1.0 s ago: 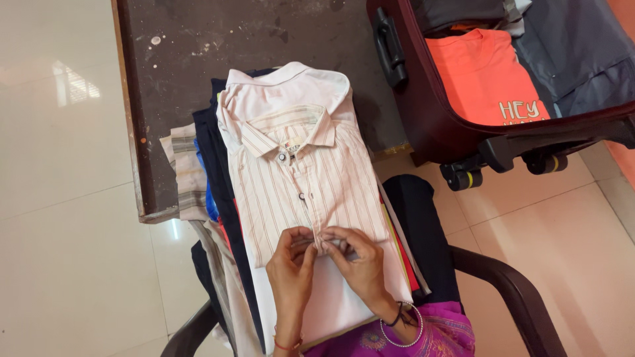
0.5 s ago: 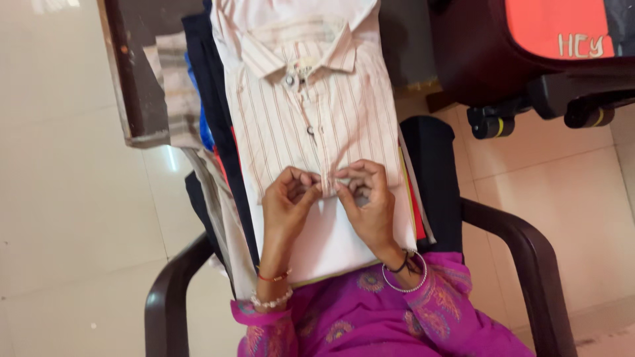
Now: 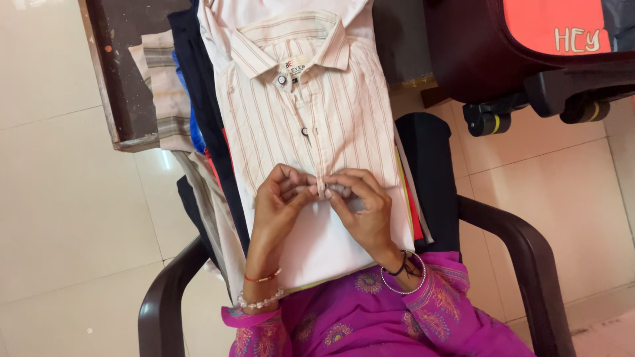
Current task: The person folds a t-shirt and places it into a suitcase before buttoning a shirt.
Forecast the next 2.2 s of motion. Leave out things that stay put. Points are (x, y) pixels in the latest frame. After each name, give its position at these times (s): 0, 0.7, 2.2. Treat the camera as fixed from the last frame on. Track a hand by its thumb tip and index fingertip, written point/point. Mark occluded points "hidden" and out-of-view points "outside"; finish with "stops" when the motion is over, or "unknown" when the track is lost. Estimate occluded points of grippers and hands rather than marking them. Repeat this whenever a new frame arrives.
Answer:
cream striped collared shirt: (306, 119) (307, 117) (321, 125)
left hand: (314, 188)/(300, 183) (319, 184)/(307, 180) (287, 209)/(311, 187)
right hand: (329, 191)/(330, 179) (326, 191)/(328, 177) (403, 181)/(380, 160)

